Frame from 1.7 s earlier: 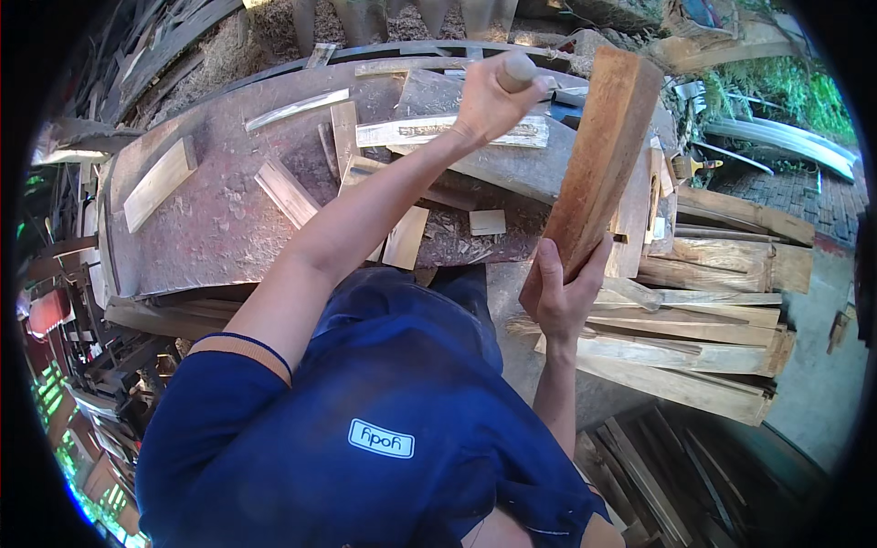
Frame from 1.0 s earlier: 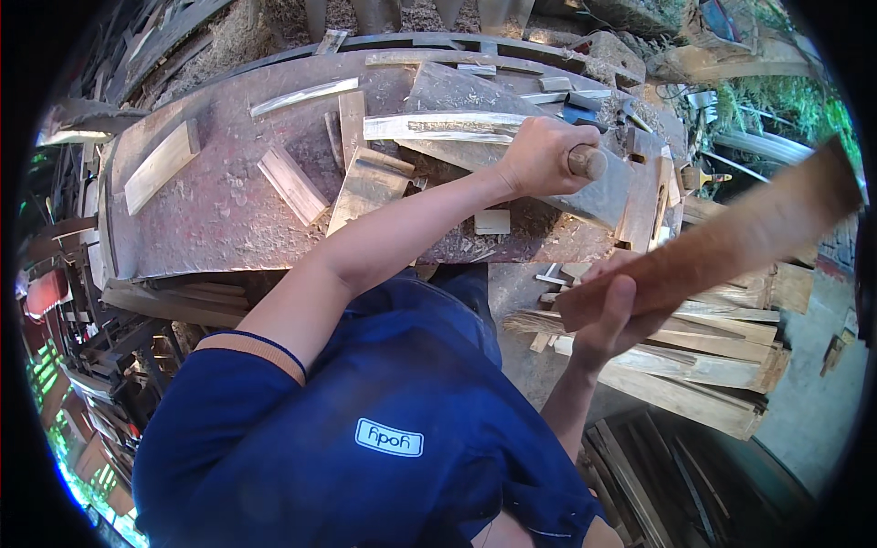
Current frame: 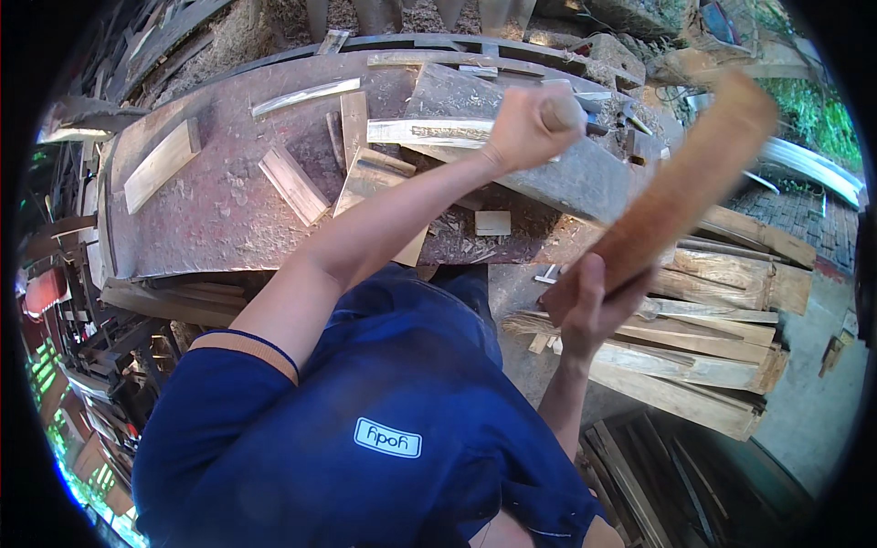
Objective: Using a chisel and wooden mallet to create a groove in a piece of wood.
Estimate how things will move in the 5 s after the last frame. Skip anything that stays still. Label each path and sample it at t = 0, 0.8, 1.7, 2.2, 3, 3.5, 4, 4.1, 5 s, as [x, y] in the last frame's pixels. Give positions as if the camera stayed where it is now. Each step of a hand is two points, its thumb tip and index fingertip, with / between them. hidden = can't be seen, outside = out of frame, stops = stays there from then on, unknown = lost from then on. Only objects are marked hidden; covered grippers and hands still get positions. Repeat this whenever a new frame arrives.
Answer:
long brown wooden block mallet: [667, 199] [641, 203] [660, 198] [627, 190] [606, 146] [610, 170] [606, 179] [608, 178] [611, 162]
chisel with round wooden handle: [552, 116] [536, 80] [576, 176] [518, 57] [561, 144] [557, 139] [513, 58] [524, 71] [562, 163]
left hand: [584, 116]/[566, 114] [572, 92]/[557, 94] [587, 190]/[591, 169] [558, 66]/[549, 69] [580, 155]/[577, 135] [581, 152]/[574, 137] [548, 61]/[534, 69] [554, 70]/[539, 79] [583, 172]/[579, 151]
right hand: [593, 256]/[637, 237] [583, 260]/[611, 242] [584, 255]/[631, 239] [564, 256]/[602, 239] [553, 239]/[600, 215] [546, 246]/[590, 226] [554, 245]/[591, 228] [554, 248]/[593, 228] [554, 244]/[599, 222]

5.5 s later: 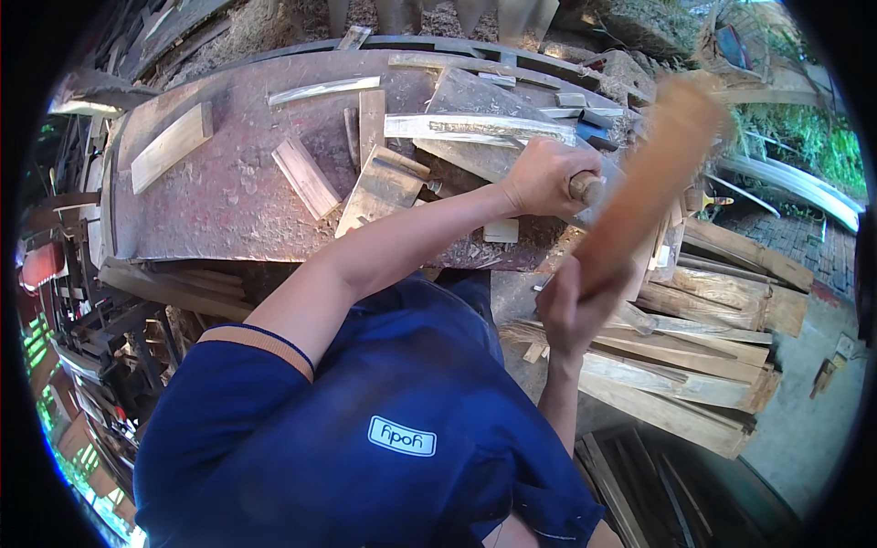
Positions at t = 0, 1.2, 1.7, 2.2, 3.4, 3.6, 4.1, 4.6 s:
long brown wooden block mallet: [644, 188] [704, 238] [616, 169] [618, 192] [623, 168] [694, 221] [614, 192] [613, 200]
chisel with round wooden handle: [580, 184] [571, 156] [569, 180] [480, 59] [581, 152] [587, 177] [531, 69] [537, 76]
left hand: [588, 194]/[590, 174] [595, 168]/[587, 151] [584, 192]/[585, 170] [515, 34]/[507, 45] [601, 167]/[594, 148] [597, 186]/[597, 167] [569, 70]/[555, 79] [572, 82]/[557, 91]
right hand: [573, 254]/[612, 243] [603, 276]/[646, 258] [553, 255]/[602, 238] [570, 250]/[601, 236] [574, 242]/[614, 225] [600, 257]/[634, 244] [565, 258]/[596, 247] [564, 263]/[595, 253]

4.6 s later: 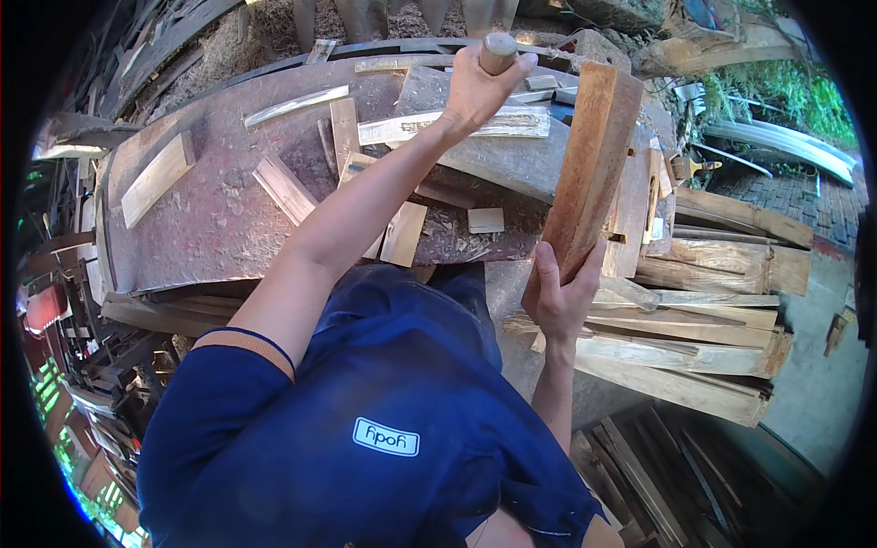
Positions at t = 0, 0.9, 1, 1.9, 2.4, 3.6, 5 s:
long brown wooden block mallet: [588, 174] [595, 168] [601, 168] [581, 179] [584, 154] [590, 168] [590, 168]
chisel with round wooden handle: [496, 62] [550, 153] [540, 109] [460, 59] [544, 159] [479, 59] [458, 57]
left hand: [532, 62]/[519, 74] [567, 160]/[564, 146] [564, 124]/[557, 115] [494, 44]/[485, 56] [566, 166]/[566, 148] [514, 57]/[503, 67] [495, 49]/[484, 64]

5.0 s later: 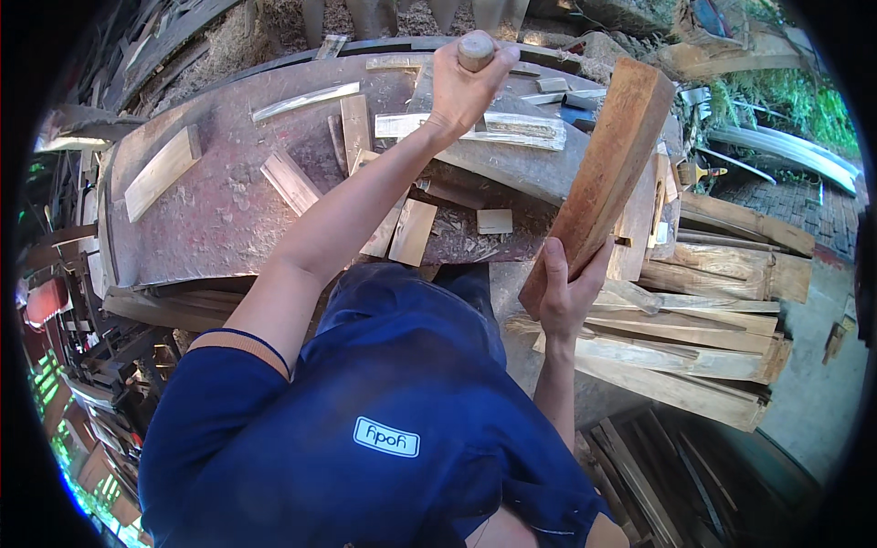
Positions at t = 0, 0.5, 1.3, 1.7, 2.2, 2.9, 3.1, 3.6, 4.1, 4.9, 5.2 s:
long brown wooden block mallet: [604, 175] [650, 174] [583, 155] [591, 177] [615, 178] [685, 196] [584, 159] [616, 185] [656, 198] [621, 180] [625, 194]
chisel with round wooden handle: [477, 59] [517, 93] [516, 105] [474, 59] [527, 81] [573, 161] [547, 155] [484, 66] [563, 127] [527, 72] [506, 63]
left hand: [514, 52]/[503, 67] [553, 93]/[534, 96] [541, 111]/[533, 108] [503, 38]/[496, 52] [561, 76]/[544, 82] [585, 175]/[587, 153] [574, 164]/[574, 144] [513, 44]/[504, 56] [591, 131]/[576, 125] [565, 84]/[552, 89] [542, 46]/[531, 60]
right hand: [556, 239]/[589, 222] [583, 237]/[623, 214] [541, 234]/[580, 219] [549, 244]/[584, 228] [565, 245]/[596, 230] [582, 249]/[621, 232] [544, 242]/[588, 224] [566, 249]/[595, 232] [591, 259]/[629, 237] [565, 248]/[597, 233] [577, 252]/[598, 235]

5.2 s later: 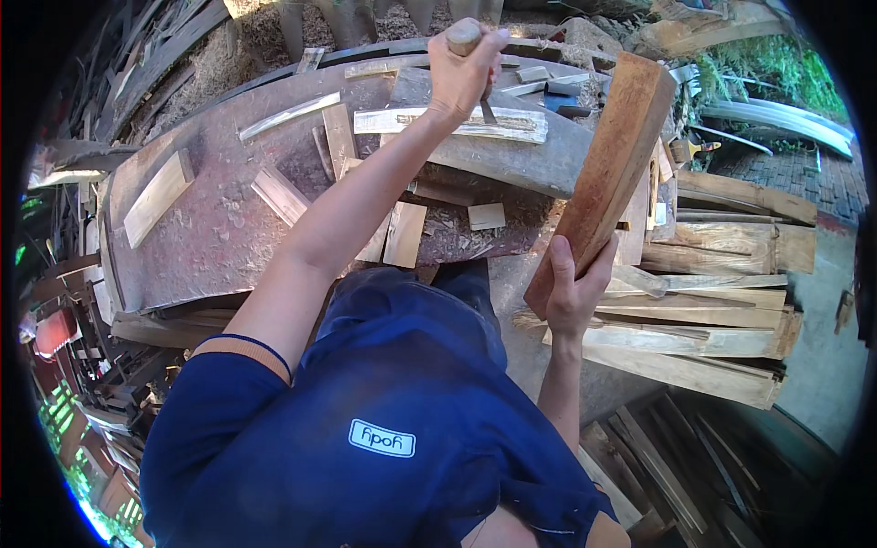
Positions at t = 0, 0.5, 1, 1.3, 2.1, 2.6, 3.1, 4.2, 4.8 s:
long brown wooden block mallet: [607, 174] [616, 171] [683, 191] [591, 156] [603, 185] [607, 148] [594, 155] [593, 141] [590, 156]
chisel with round wooden handle: [471, 56] [535, 93] [574, 162] [525, 108] [516, 63] [573, 151] [496, 68] [547, 138] [468, 49]
left hand: [506, 35]/[497, 49] [571, 91]/[550, 94] [586, 174]/[584, 153] [556, 115]/[546, 111] [549, 59]/[536, 68] [594, 160]/[590, 140] [536, 73]/[527, 78] [572, 149]/[563, 127] [502, 28]/[495, 38]
right hand: [562, 238]/[585, 219] [566, 239]/[598, 217] [580, 244]/[634, 227] [541, 234]/[578, 214] [564, 238]/[589, 222] [571, 225]/[611, 203] [554, 229]/[587, 214] [557, 230]/[599, 205] [552, 225]/[585, 208]

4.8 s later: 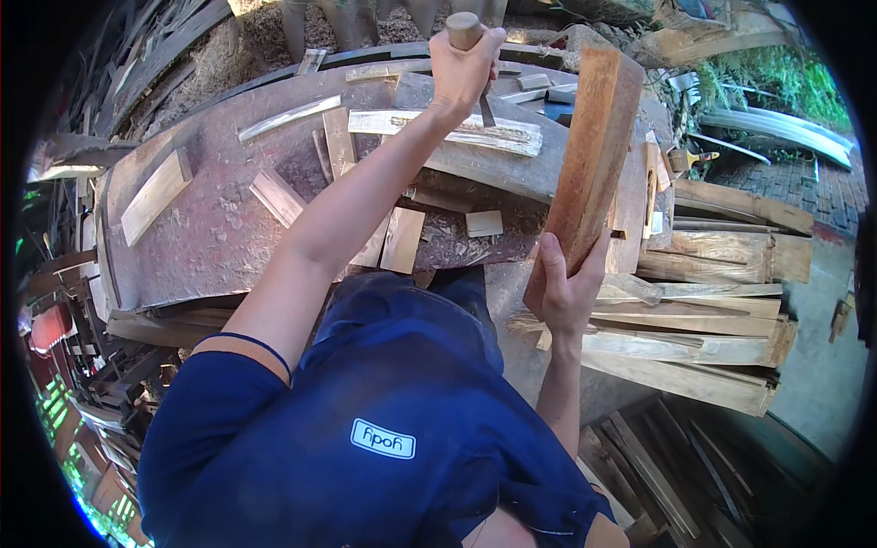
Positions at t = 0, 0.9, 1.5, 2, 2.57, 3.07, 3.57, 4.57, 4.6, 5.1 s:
long brown wooden block mallet: [591, 167] [661, 189] [595, 170] [668, 185] [577, 145] [589, 172] [619, 125] [585, 169] stops
chisel with round wooden handle: [471, 55] [554, 170] [473, 54] [524, 92] [531, 124] [482, 53] [549, 117] [455, 51] stops
left hand: [506, 35]/[499, 45] [563, 185]/[565, 158] [509, 42]/[499, 52] [552, 100]/[541, 94] [557, 138]/[552, 118] [518, 46]/[507, 56] [565, 128]/[558, 110] [489, 37]/[479, 48] [490, 37]/[480, 48] [498, 46]/[488, 58]
right hand: [550, 235]/[583, 218] [556, 255]/[600, 231] [545, 239]/[585, 221] [573, 247]/[621, 224] [534, 223]/[577, 207] [546, 234]/[578, 222] [551, 210]/[601, 187] [539, 239]/[578, 221] stops

